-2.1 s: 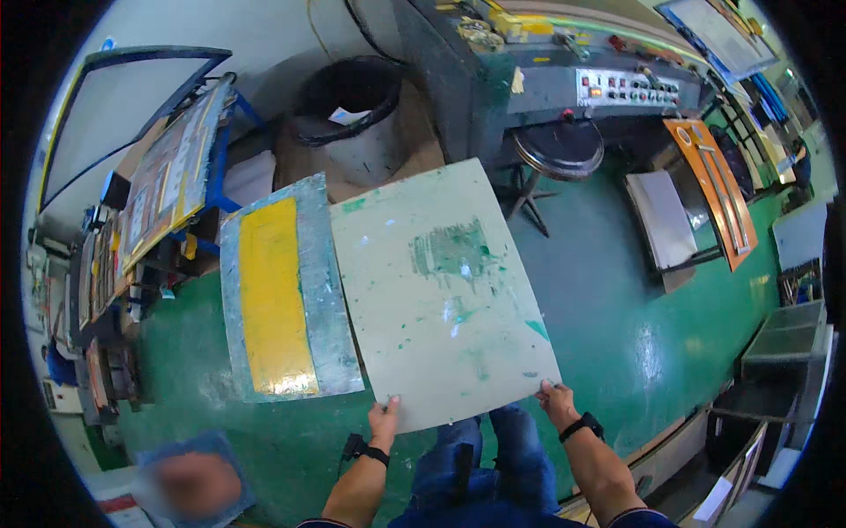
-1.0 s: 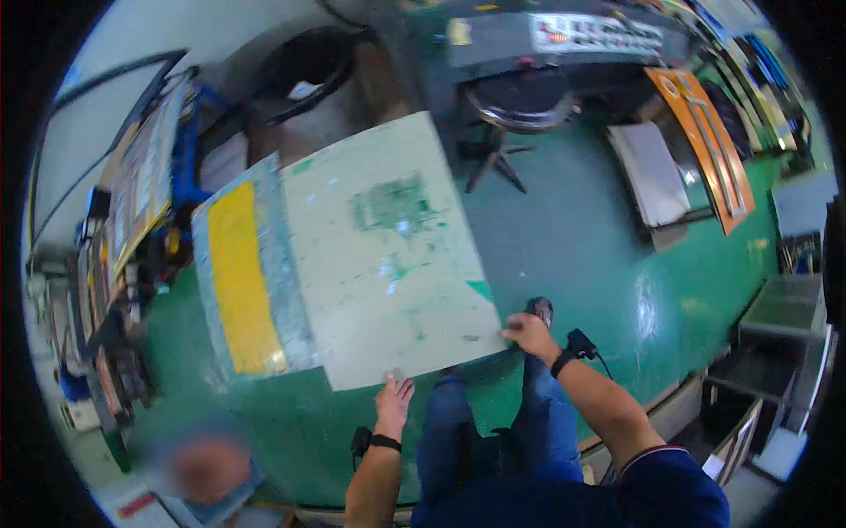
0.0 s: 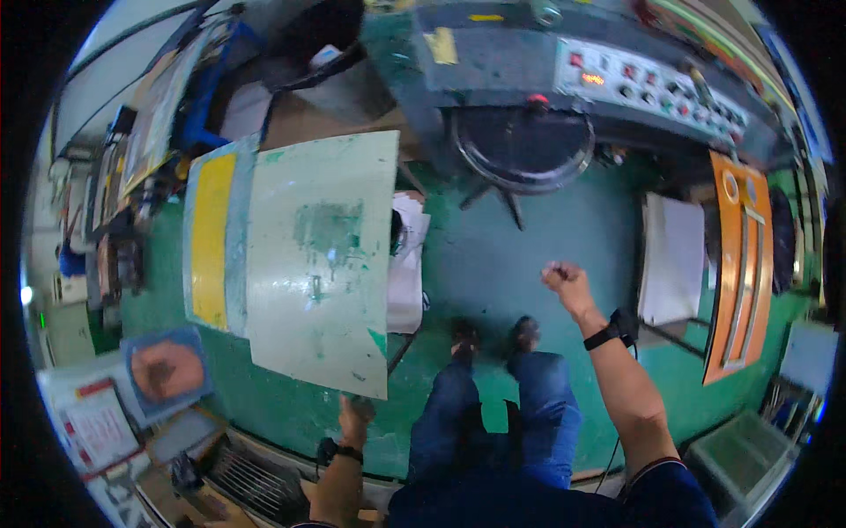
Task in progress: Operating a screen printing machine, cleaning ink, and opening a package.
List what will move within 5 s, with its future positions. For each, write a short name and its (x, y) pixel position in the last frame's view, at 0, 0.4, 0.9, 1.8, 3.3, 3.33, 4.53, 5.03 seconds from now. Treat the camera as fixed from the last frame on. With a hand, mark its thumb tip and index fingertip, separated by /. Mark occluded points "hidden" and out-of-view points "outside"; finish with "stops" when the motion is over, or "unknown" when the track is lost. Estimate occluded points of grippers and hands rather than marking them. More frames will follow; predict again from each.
pale green ink-stained board: (321, 261) (349, 244) stops
can of green ink: (398, 231) (398, 231) (398, 231) (400, 225) (427, 261) (427, 262) (440, 318) (441, 331)
paper with green ink blotches: (411, 231) (411, 231) (411, 231) (411, 231) (456, 252) (457, 249) (479, 227) (480, 227)
left hand: (360, 396)/(362, 399) (448, 345)/(447, 343) (379, 264)/(367, 256) (333, 229)/(317, 228) (381, 280)/(382, 286) (383, 282)/(385, 289) (443, 358)/(441, 370) (439, 356)/(431, 355)
right hand: (547, 272)/(548, 274) (515, 148)/(511, 136) (509, 132)/(503, 116) (506, 133)/(502, 115) (479, 223)/(480, 225) (480, 221)/(481, 222) (507, 194)/(506, 192) (508, 199)/(506, 197)

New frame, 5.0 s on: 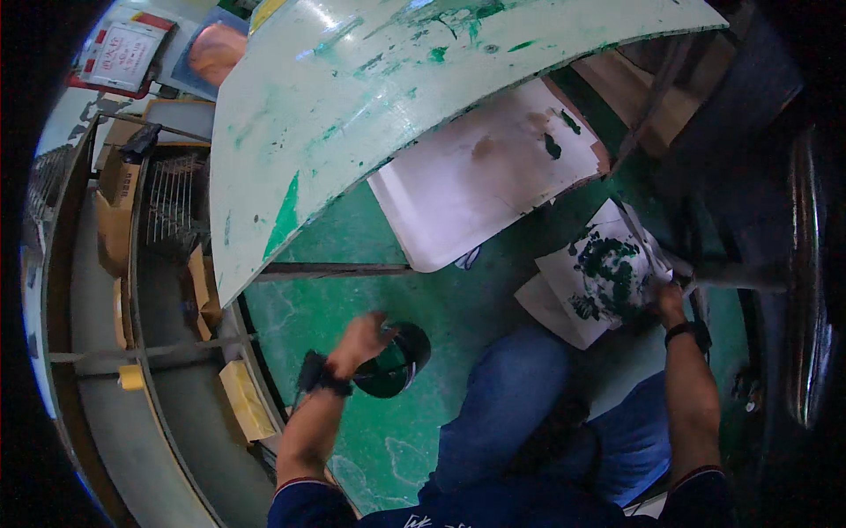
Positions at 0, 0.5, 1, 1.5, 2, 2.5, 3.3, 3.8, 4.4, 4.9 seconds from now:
can of green ink: (393, 359) (468, 296) stops
paper with green ink blotches: (601, 275) (595, 278) (594, 278) (590, 279) (590, 277) (589, 276) (632, 275) hidden hidden (606, 286)
smudged white paper sheets: (478, 172) (488, 165) (490, 162) (546, 130) (501, 166) (507, 145) (585, 277) (591, 286) (583, 266) (606, 272)
left hand: (393, 331)/(389, 317) (431, 228)/(425, 230) (428, 180)/(423, 176) (554, 153)/(552, 140) (469, 172)/(445, 157) (478, 130)/(462, 115) (579, 290)/(585, 276) (557, 232)/(551, 194) (561, 270)/(561, 255) (624, 272)/(622, 242)
right hand: (652, 290)/(652, 285) (652, 301)/(650, 300) (648, 303)/(651, 299) (646, 305)/(646, 304) (649, 302)/(649, 304) (644, 296)/(641, 295) (652, 287)/(646, 288) (621, 286)/(638, 275) (629, 283)/(632, 284) (631, 270)/(626, 259)

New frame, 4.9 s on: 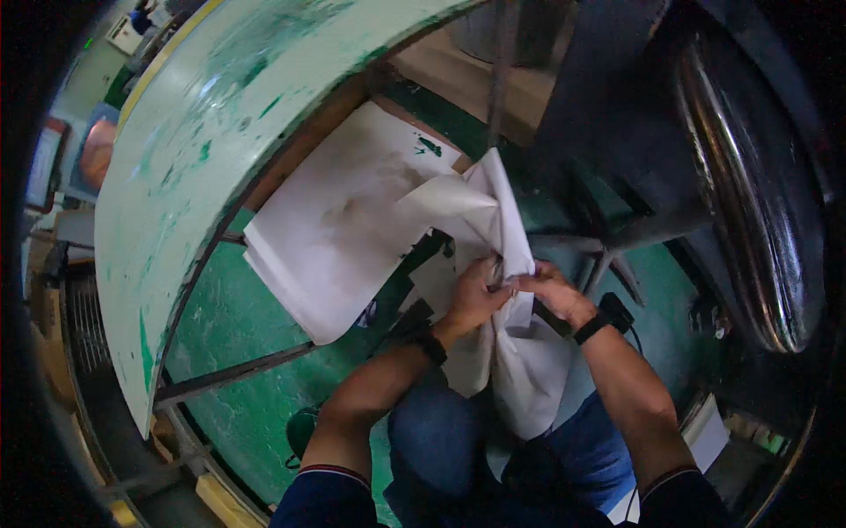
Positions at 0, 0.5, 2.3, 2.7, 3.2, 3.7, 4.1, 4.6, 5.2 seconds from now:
paper with green ink blotches: (509, 297) (511, 330) outside outside outside stops
smudged white paper sheets: (502, 284) (510, 322) outside outside outside stops
left hand: (510, 285)/(498, 254) (518, 305)/(524, 284) unknown
right hand: (515, 282)/(508, 271) (517, 349)/(518, 270) unknown

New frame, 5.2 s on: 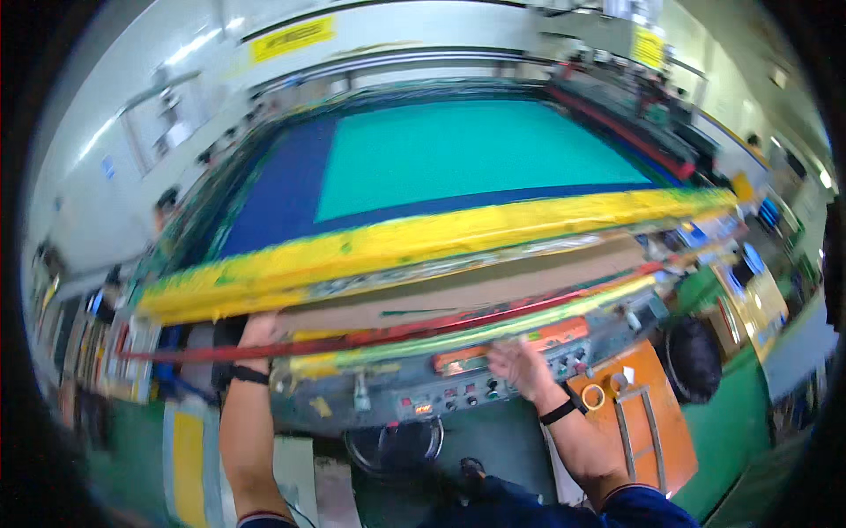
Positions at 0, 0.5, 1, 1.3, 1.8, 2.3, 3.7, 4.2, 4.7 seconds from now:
brown cardboard sheet: (456, 293) (348, 369) (271, 386) (302, 335) (363, 317) (359, 332) (346, 342) hidden hidden
left hand: (284, 301)/(286, 293) (216, 476)/(222, 466) (198, 520)/(204, 514) (211, 462)/(224, 462) (230, 443)/(223, 427) (222, 449)/(212, 421) (323, 414)/(321, 410) (275, 429)/(276, 425) (300, 521)/(297, 514)
right hand: (529, 340)/(509, 341) (467, 346)/(464, 324) (263, 317)/(262, 310) (268, 264)/(266, 247) (303, 228)/(306, 224) (288, 219)/(289, 219) (328, 346)/(335, 337) (403, 420)/(406, 412) (531, 400)/(528, 404)

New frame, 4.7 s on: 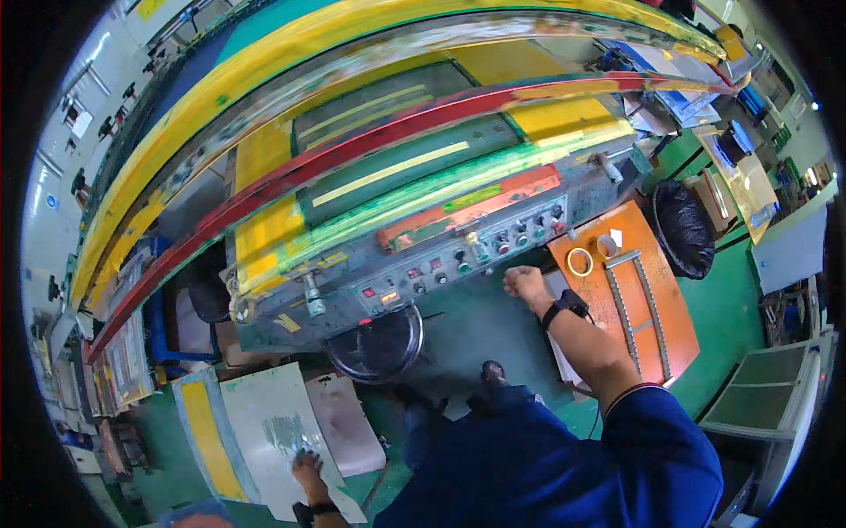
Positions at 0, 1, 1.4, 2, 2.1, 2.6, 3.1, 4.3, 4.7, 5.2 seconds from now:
left hand: (307, 455)/(304, 448) (394, 483)/(392, 482) (400, 496)/(397, 490) (385, 459)/(383, 453) (388, 452)/(385, 446) (385, 473)/(381, 466) (367, 454)/(363, 446) (414, 466)/(413, 461) (421, 463)/(420, 458) (429, 462)/(429, 457)
right hand: (510, 271)/(508, 275) (528, 247)/(537, 226) (525, 257)/(541, 232) (525, 263)/(542, 238) (526, 265)/(541, 238) (525, 263)/(540, 236) (620, 341)/(626, 332) (577, 282)/(573, 274) (583, 269)/(582, 263) (554, 274)/(553, 255)

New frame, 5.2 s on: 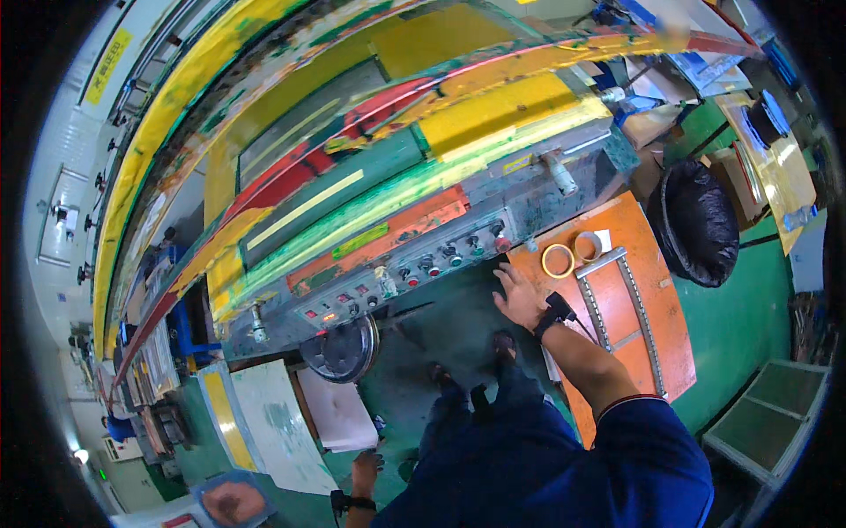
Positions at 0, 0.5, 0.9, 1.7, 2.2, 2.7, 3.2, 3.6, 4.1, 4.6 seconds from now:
left hand: (377, 458)/(379, 452) (382, 448)/(382, 445) (385, 449)/(382, 448) (386, 461)/(387, 456) (386, 469)/(384, 461) (378, 466)/(381, 462) (389, 469)/(385, 466) (362, 414)/(364, 411) (359, 350)/(345, 330) (362, 326)/(339, 304)
right hand: (500, 296)/(500, 273) (486, 293)/(475, 265) (486, 296)/(476, 267) stops

